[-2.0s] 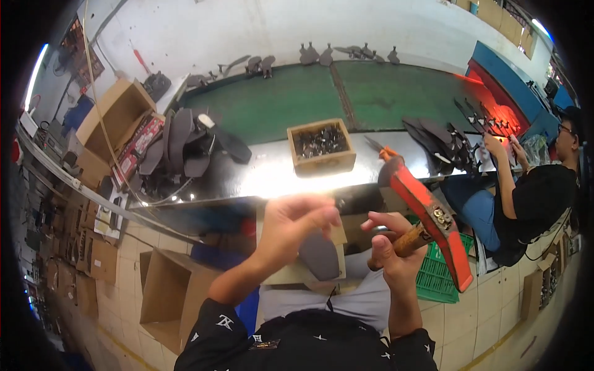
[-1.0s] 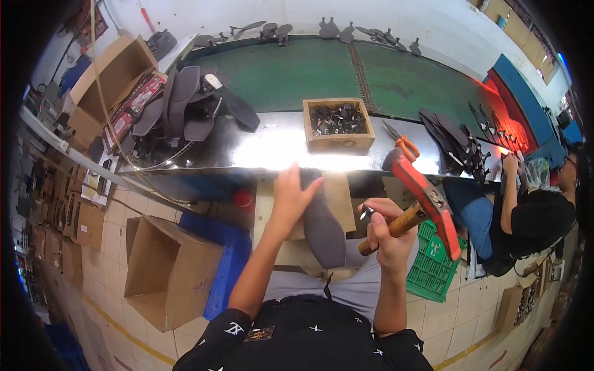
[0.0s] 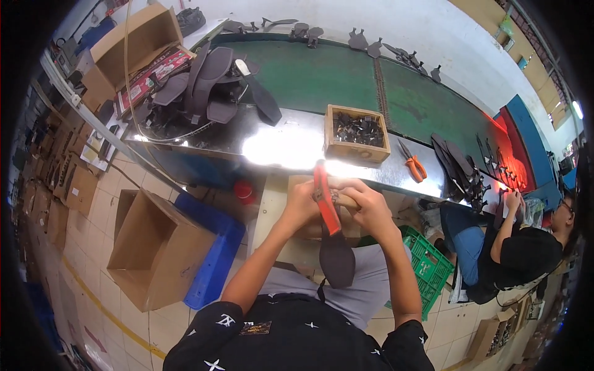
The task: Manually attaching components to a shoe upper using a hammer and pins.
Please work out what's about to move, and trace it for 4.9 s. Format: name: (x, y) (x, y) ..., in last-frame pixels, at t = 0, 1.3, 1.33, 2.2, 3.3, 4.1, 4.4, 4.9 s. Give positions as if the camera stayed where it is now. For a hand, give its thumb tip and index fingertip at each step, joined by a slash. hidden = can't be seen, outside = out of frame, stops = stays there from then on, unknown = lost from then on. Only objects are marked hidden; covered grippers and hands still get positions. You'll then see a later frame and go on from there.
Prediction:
red-headed hammer with wooden handle: (334, 198) (360, 200) (378, 199) (324, 221) (324, 221) (324, 221) (327, 220) (390, 275)
dark high-heel shoe sole: (335, 243) (335, 242) (334, 243) (326, 317) (394, 236) hidden hidden hidden
dark high-heel shoe sole: hidden hidden hidden hidden hidden (465, 240) (391, 252) (332, 237)
small black heel tip with pin: hidden (326, 200) (326, 200) (346, 281) hidden hidden hidden hidden
left hand: (330, 201)/(330, 185) (331, 216)/(313, 165) (331, 217)/(315, 166) (342, 294)/(327, 299) (158, 77)/(158, 77) (345, 210)/(366, 147) (341, 219)/(344, 185) (332, 172)/(324, 155)
right hand: (348, 205)/(338, 193) (364, 225)/(366, 211) (374, 228)/(377, 212) (345, 258)/(343, 235) (420, 224)/(416, 217) (373, 193)/(372, 180) (348, 224)/(369, 190) (385, 293)/(384, 294)

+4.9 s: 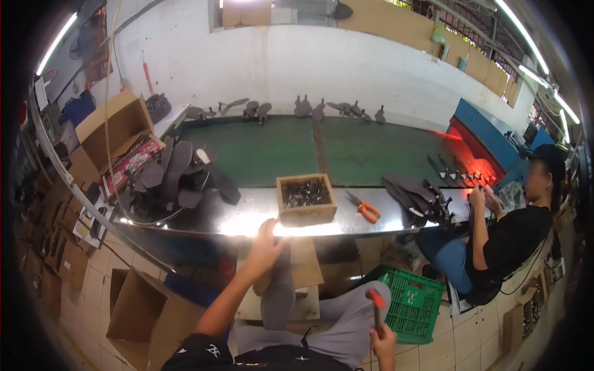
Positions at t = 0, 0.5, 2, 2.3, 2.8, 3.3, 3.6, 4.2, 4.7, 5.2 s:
red-headed hammer with wooden handle: (377, 313) (395, 321) (393, 284) (383, 284) (329, 235) (303, 245) (293, 251) (304, 252) (343, 253) (310, 252)
dark high-heel shoe sole: (279, 284) (279, 257) (279, 257) (279, 257) (283, 285) (292, 294) (293, 295) (292, 296) (292, 295) (287, 313)
small black heel tip with pin: hidden hidden (339, 294) (333, 273) (305, 246) (287, 249) (287, 251) (288, 253) (288, 255) (295, 278)
left hand: (288, 235)/(280, 222) (297, 190)/(298, 188) (331, 292)/(325, 270) (319, 281)/(325, 271) (290, 251)/(288, 238) (291, 256)/(291, 248) (291, 258)/(288, 249) (294, 260)/(292, 246) (293, 269)/(275, 229) (291, 291)/(289, 288)
right hand: (372, 329)/(373, 330) (387, 321)/(381, 327) (340, 290)/(346, 282) (340, 286)/(344, 278) (307, 253)/(309, 247) (299, 254)/(299, 245) (298, 256)/(297, 246) (305, 269)/(305, 254) (324, 265)/(324, 244) (310, 261)/(311, 242)

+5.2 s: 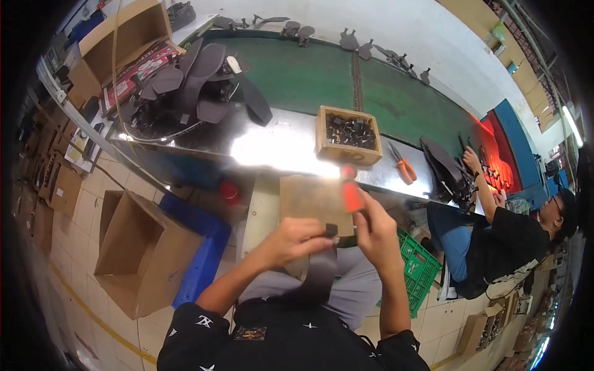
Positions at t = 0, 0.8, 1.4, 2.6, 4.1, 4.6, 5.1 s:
red-headed hammer with wooden handle: (354, 202) (330, 230) (330, 230) (330, 230) (330, 230) (330, 230) (385, 289)
dark high-heel shoe sole: (319, 271) (333, 323) (358, 289) (444, 160) hidden hidden hidden
dark high-heel shoe sole: hidden hidden hidden hidden (142, 86) (343, 294) (313, 229)
small black heel tip with pin: (331, 229) (360, 288) hidden hidden hidden hidden hidden
left hand: (326, 244)/(322, 239) (358, 304)/(360, 315) (351, 300)/(362, 290) (196, 104)/(198, 83) (145, 62)/(129, 62) (355, 234)/(363, 170) (313, 169)/(302, 153)
right hand: (355, 213)/(361, 191) (383, 291)/(345, 285) (409, 254)/(388, 248) (455, 165)/(463, 166) (479, 160)/(480, 159) (365, 258)/(398, 200) (374, 297)/(379, 295)

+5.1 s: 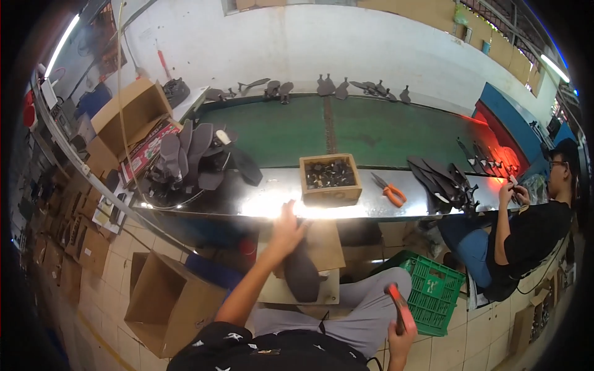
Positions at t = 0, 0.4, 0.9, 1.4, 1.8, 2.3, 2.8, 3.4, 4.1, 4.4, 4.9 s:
red-headed hammer with wooden handle: (400, 314) (401, 330) (408, 287) (405, 279) (399, 281) (382, 271) (355, 261) (323, 218) (323, 225) (332, 232) (335, 240)
dark high-heel shoe sole: (299, 262) (297, 241) (297, 241) (297, 241) (297, 241) (297, 241) (297, 241) (310, 270) stops
small black heel tip with pin: hidden hidden (351, 180) (362, 269) (353, 274) (338, 271) (320, 255) (305, 229) (307, 233) stops
left hand: (305, 215)/(294, 203) (325, 174)/(324, 171) (348, 178)/(351, 177) (350, 264)/(357, 262) (350, 274)/(351, 262) (344, 278)/(333, 260) (316, 265)/(312, 256) (308, 238)/(306, 228) (308, 240)/(307, 233) stops
right hand: (388, 323)/(394, 321) (393, 323)/(391, 326) (388, 281)/(396, 268) (357, 277)/(370, 255) (360, 293)/(364, 268) (348, 276)/(347, 268) (326, 264)/(327, 250) (314, 231)/(310, 212) (316, 229)/(321, 218) (326, 243)/(328, 232) (321, 247)/(324, 230)

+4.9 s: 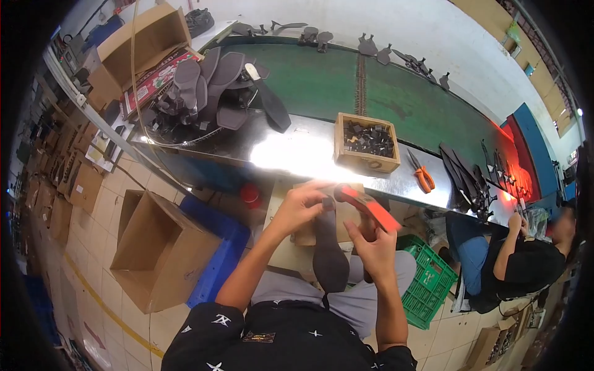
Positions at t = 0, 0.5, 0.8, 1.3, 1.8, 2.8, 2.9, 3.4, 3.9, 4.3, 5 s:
red-headed hammer with wooden handle: (368, 217) (366, 216) (356, 195) (344, 204) (356, 210) (374, 211) (343, 210) (335, 233) stops
dark high-heel shoe sole: (329, 246) (328, 249) (328, 247) (329, 247) (329, 249) (329, 255) (324, 295) (328, 336) (305, 351) (303, 353) (318, 340)
small black heel tip with pin: (328, 202) (334, 218) (330, 198) (328, 199) (329, 208) (331, 228) (337, 254) (363, 311) (358, 343) (356, 346) (353, 314)
left hand: (327, 210)/(330, 202) (336, 236)/(336, 217) (332, 215)/(329, 195) (330, 210)/(327, 196) (330, 212)/(332, 201) (329, 236)/(336, 229) (337, 271)/(344, 264) (353, 330)/(361, 331) (335, 360)/(341, 357) (336, 357)/(332, 353) (345, 333)/(320, 331)
right hand: (350, 222)/(357, 204) (343, 228)/(346, 205) (338, 203)/(340, 188) (340, 205)/(342, 196) (352, 223)/(353, 210) (371, 223)/(378, 200) (348, 227)/(350, 204) (361, 328)/(353, 303) (356, 355)/(355, 329) (350, 349)/(352, 333) (358, 294)/(352, 288)

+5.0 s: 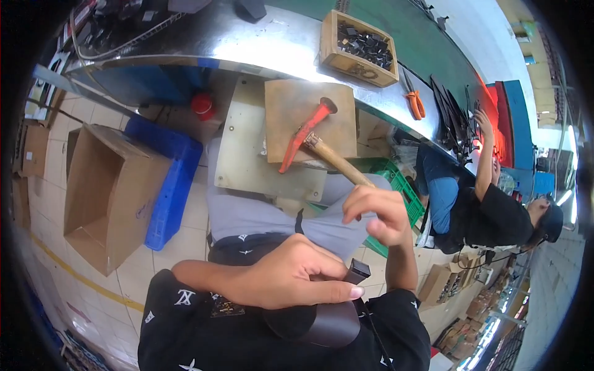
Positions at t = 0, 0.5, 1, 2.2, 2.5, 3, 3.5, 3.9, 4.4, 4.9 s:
red-headed hammer with wooden handle: (320, 147) (320, 147) (320, 147) (320, 147) (320, 147) (320, 147) (371, 209) (396, 228) (422, 206) (465, 208)
orange-handled pliers: (413, 96) (411, 97) (406, 199) (409, 96) stops
dark high-heel shoe sole: (329, 315) (332, 296) (342, 295) (465, 124) (454, 109) hidden hidden hidden hidden hidden
dark high-heel shoe sole: hidden hidden hidden hidden hidden (515, 315) (322, 159) (330, 146) stops
small black heel tip with pin: (360, 268) (351, 246) (361, 244) hidden hidden hidden hidden hidden hidden hidden
small black heel tip with pin: hidden hidden hidden hidden hidden hidden hidden hidden (397, 66) (408, 193)
left hand: (355, 296)/(318, 290) (354, 271)/(319, 271) (366, 268)/(338, 272) unknown
right hand: (363, 240)/(350, 228) (414, 105)/(422, 106) (416, 221)/(392, 229) (466, 137)/(473, 143) (466, 120)/(467, 123) (396, 188)/(465, 161) (358, 227)/(364, 223) (381, 221)/(374, 221) (401, 197)/(397, 189) (419, 212)/(413, 184)

